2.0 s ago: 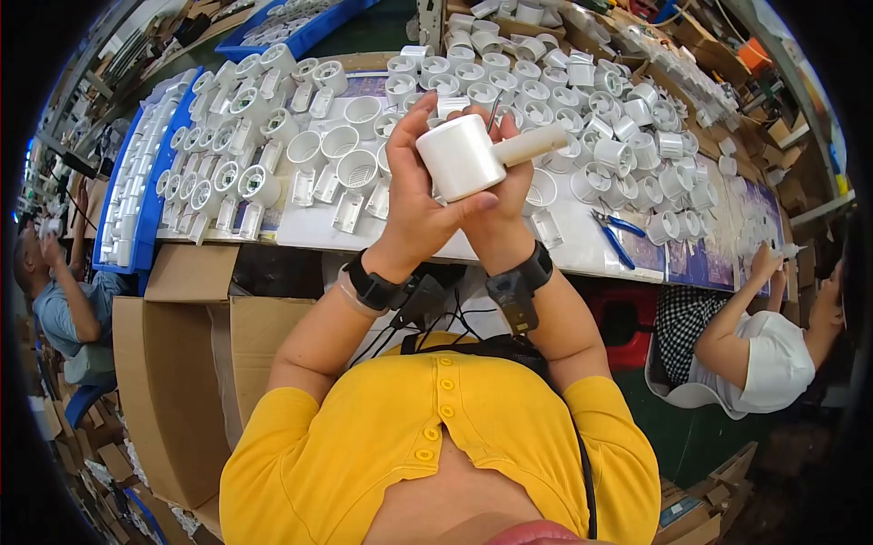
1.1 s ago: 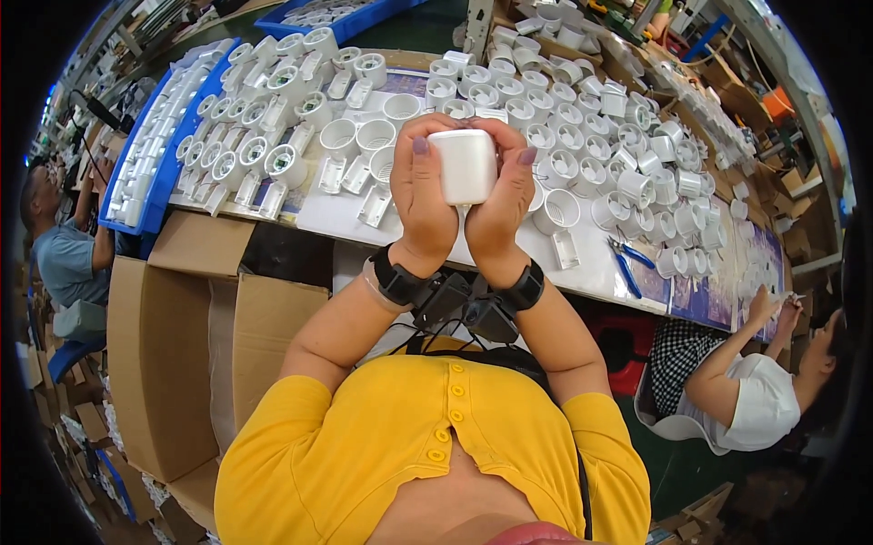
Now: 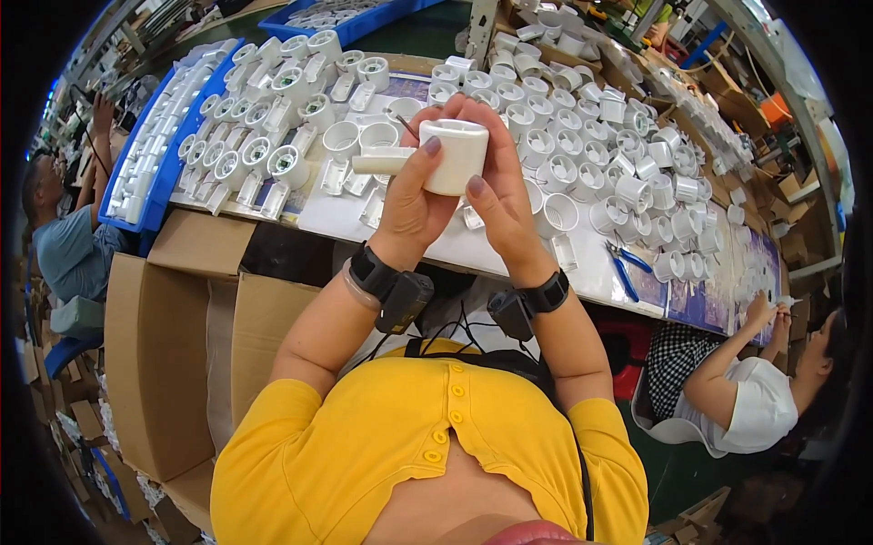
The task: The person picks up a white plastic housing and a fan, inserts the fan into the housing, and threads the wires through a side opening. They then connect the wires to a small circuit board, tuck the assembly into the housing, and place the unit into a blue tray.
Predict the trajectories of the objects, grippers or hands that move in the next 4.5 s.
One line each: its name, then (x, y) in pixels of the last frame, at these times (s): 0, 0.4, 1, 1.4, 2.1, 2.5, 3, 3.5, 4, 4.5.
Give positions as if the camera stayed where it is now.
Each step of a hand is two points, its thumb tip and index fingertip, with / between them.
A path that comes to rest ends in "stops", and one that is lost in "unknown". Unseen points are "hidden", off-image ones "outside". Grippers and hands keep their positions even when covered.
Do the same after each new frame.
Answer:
white handheld fan housing with fan fitted: (447, 157) (446, 157) (444, 161) (457, 186) (288, 126) (194, 79) (234, 61) (204, 73) hidden hidden
left hand: (420, 134)/(442, 105) (444, 140)/(431, 115) (484, 194)/(439, 127) (504, 202)/(461, 139) (311, 159)/(326, 157) (203, 88)/(196, 92) (242, 68)/(234, 73) (221, 72)/(205, 69) (219, 60)/(216, 59) (286, 9)/outside
right hand: (464, 175)/(480, 109) (463, 160)/(471, 121) (469, 149)/(457, 127) (484, 163)/(478, 131) (461, 170)/(440, 143) (573, 195)/(560, 183) (616, 227)/(608, 217) (605, 227)/(596, 212) (608, 253)/(601, 243) (647, 263)/(642, 255)

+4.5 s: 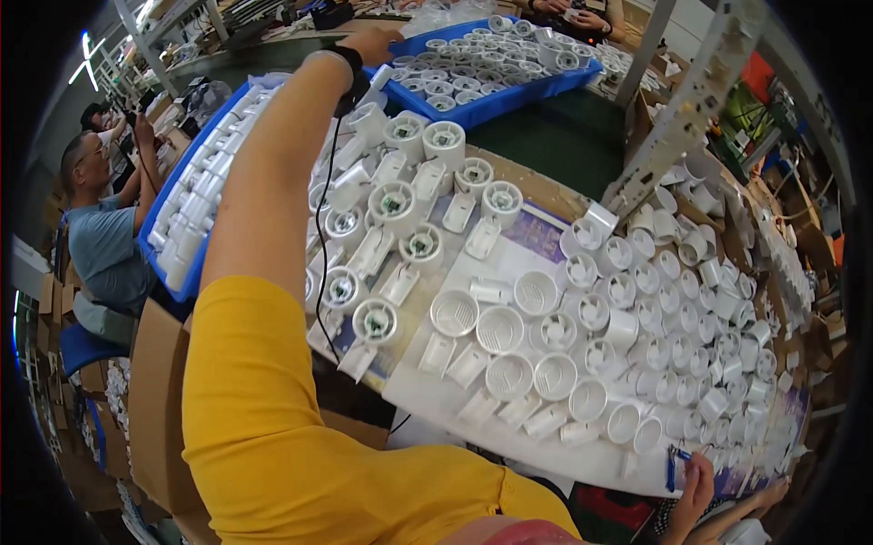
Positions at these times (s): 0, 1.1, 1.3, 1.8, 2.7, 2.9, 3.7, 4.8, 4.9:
white handheld fan housing with fan fitted: hidden (307, 105) (307, 115) (302, 120) (290, 161) (290, 161) (290, 161) hidden hidden
white plastic fan housing with grille and handle: (452, 319) (452, 319) (452, 319) (452, 319) (456, 309) (441, 301) (587, 497) (549, 466) (559, 469)
left hand: (389, 54)/(397, 35) (291, 118)/(281, 122) (294, 129)/(285, 132) (294, 155)/(285, 149) (452, 315)/(476, 265) (437, 318)/(459, 267) (551, 472)/(606, 432) (537, 480)/(556, 439) (558, 483)/(560, 439)
right hand: (695, 468)/(694, 459) (696, 458)/(690, 451) (696, 469)/(692, 460) (692, 476)/(688, 468) (651, 491)/(647, 485) (638, 494)/(634, 488) (567, 512)/(633, 439) (715, 427)/(729, 411) (717, 402)/(734, 386)

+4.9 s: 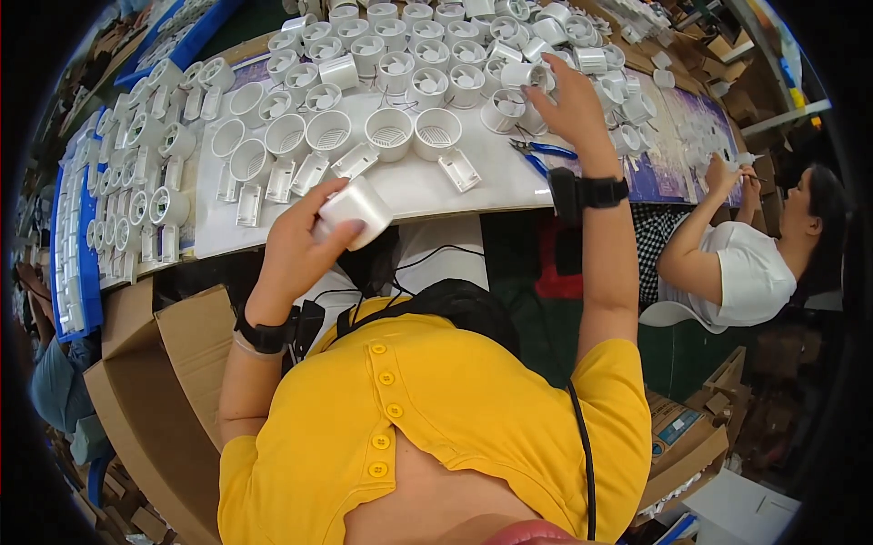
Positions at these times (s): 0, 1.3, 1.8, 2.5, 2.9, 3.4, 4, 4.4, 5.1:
white plastic fan housing with grille and handle: (355, 214) (320, 172) (343, 187) (335, 195) (333, 181) (330, 183) (330, 182) (333, 182) (340, 170)
round white fan module with wires: (528, 78) (392, 155) (409, 187) (409, 188) (398, 200) hidden hidden hidden hidden
left hand: (362, 226)/(342, 188) (206, 182)/(324, 137) (275, 174)/(346, 155) (295, 185)/(342, 172) (305, 175)/(339, 162) (313, 184)/(331, 168) (312, 179)/(331, 161) (315, 177)/(334, 162) (346, 198)/(336, 162)
right hand: (538, 82)/(546, 59) (348, 194)/(364, 118) (386, 187)/(381, 171) (391, 182)/(387, 172) (381, 194)/(374, 186) (371, 199)/(362, 182) (362, 191)/(355, 185) (359, 194)/(349, 186) (366, 195)/(358, 186)

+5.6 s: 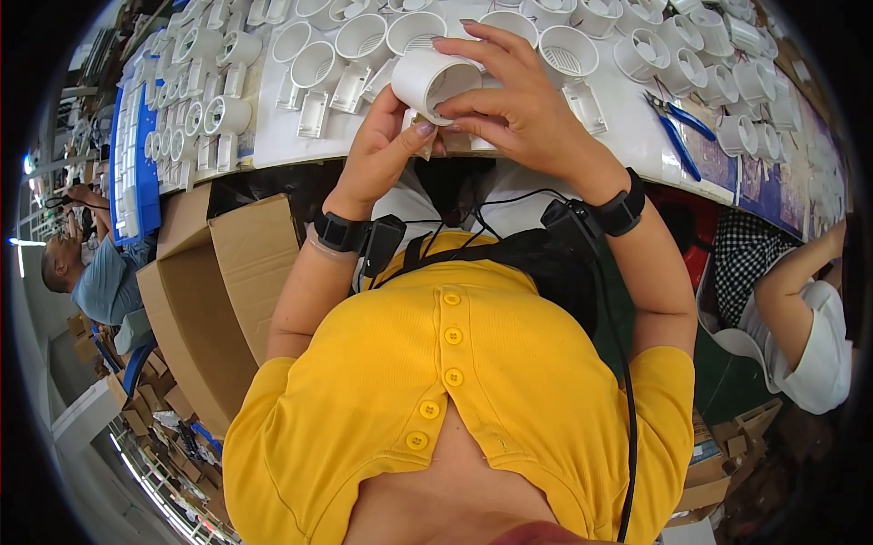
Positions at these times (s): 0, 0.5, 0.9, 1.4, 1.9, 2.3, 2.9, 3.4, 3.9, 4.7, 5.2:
white plastic fan housing with grille and handle: (434, 84) (434, 87) (429, 88) (431, 90) (435, 91) (434, 95) (435, 91) (427, 82) (394, 61) (372, 65) (379, 54)
round white fan module with wires: hidden (483, 133) (483, 133) (472, 136) (475, 142) (474, 149) (474, 145) (472, 140) (449, 110) (452, 71) (425, 58)
left hand: (428, 122)/(425, 76) (428, 124)/(426, 80) (428, 126)/(420, 76) (429, 127)/(420, 81) (427, 129)/(426, 80) (427, 129)/(430, 83) (424, 122)/(424, 81) (411, 122)/(417, 75) (374, 109)/(378, 55) (362, 108)/(362, 63) (379, 92)/(373, 61)
right hand: (460, 123)/(451, 112) (459, 118)/(455, 110) (467, 108)/(466, 99) (465, 112)/(463, 105) (462, 118)/(455, 110) (457, 120)/(447, 111) (456, 125)/(449, 120) (448, 129)/(443, 115) (425, 110)/(412, 62) (438, 103)/(403, 49) (431, 83)/(384, 77)

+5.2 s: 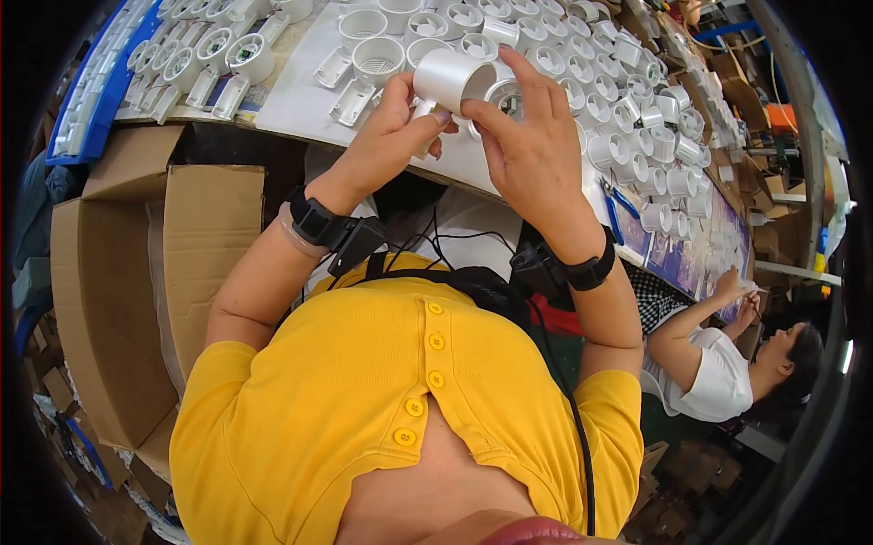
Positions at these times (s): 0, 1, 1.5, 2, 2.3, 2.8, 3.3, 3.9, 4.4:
white plastic fan housing with grille and handle: (452, 82) (469, 127) (468, 129) (481, 109) (478, 104) (474, 109) (475, 115) (489, 118) (515, 137)
round white fan module with wires: (503, 108) (503, 117) (505, 126) (516, 108) (515, 103) (511, 109) (508, 115) (522, 115) (539, 121)
left hand: (442, 112)/(436, 83) (457, 124)/(481, 117) (463, 127)/(481, 126) (476, 128)/(472, 98) (474, 117)/(470, 101) (464, 122)/(461, 107) (461, 130)/(457, 116) (461, 135)/(459, 122) (463, 79)/(466, 74)
right hand: (492, 125)/(469, 105) (509, 132)/(483, 80) (506, 147)/(481, 92) (516, 135)/(498, 80) (511, 133)/(497, 74) (521, 144)/(498, 84) (516, 149)/(492, 91) (518, 145)/(493, 85) (518, 172)/(500, 88)

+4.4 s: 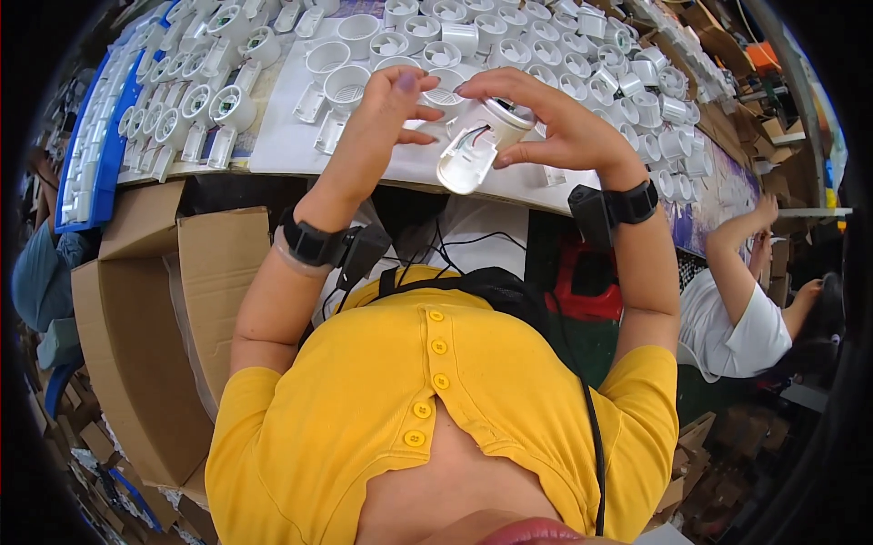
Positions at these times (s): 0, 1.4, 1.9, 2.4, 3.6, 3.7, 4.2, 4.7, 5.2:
white plastic fan housing with grille and handle: (488, 134) (456, 134) (426, 108) (422, 109) (441, 149) (441, 147) (430, 142) stops
round white fan module with wires: (509, 113) hidden (437, 83) (430, 86) hidden hidden hidden hidden hidden
left hand: (424, 90)/(431, 84) (434, 77)/(471, 92) (423, 78)/(428, 67) (432, 87)/(414, 68) (453, 177)/(464, 115) (453, 177)/(460, 117) (442, 167)/(445, 105) (446, 171)/(439, 100) (449, 155)/(435, 87)
right hand: (500, 167)/(463, 90) (462, 95)/(428, 90) (468, 111)/(465, 109) (460, 117)/(467, 123) (465, 100)/(476, 123) (462, 96)/(470, 120) (457, 134)/(456, 119) (457, 105)/(457, 99) (450, 105)/(451, 94)

